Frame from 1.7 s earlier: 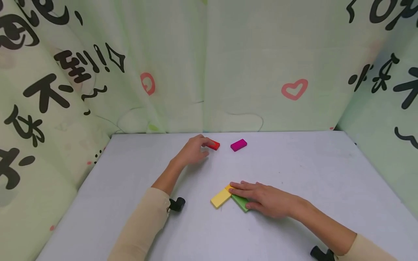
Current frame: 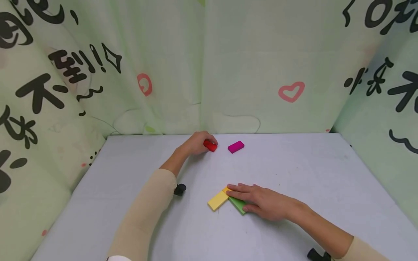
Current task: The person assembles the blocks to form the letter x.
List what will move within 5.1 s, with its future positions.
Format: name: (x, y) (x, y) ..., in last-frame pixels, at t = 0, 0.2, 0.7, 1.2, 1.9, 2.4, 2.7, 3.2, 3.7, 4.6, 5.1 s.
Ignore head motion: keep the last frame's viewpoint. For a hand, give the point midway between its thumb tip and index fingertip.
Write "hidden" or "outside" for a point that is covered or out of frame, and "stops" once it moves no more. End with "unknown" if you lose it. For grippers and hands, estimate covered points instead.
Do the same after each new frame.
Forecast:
red rectangular block: (210, 146) (211, 145) (210, 146) (210, 148) (212, 155) (217, 163) (217, 169) (218, 176) (219, 180) stops
left hand: (218, 146) (218, 146) (219, 147) (219, 150) (221, 157) (226, 165) (226, 171) (227, 178) (227, 181) stops

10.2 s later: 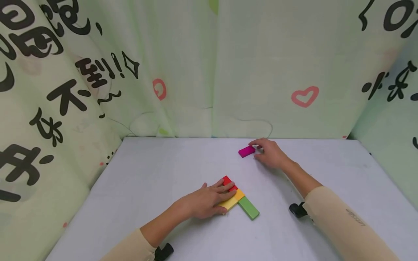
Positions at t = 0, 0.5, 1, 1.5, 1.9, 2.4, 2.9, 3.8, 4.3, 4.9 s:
magenta rectangular block: (247, 151) (247, 151) (246, 151) (246, 151) (247, 152) (249, 153) (250, 160) (252, 172) (253, 180) (250, 186)
right hand: (257, 150) (253, 149) (249, 151) (249, 151) (250, 151) (252, 152) (253, 159) (254, 171) (254, 180) (252, 185)

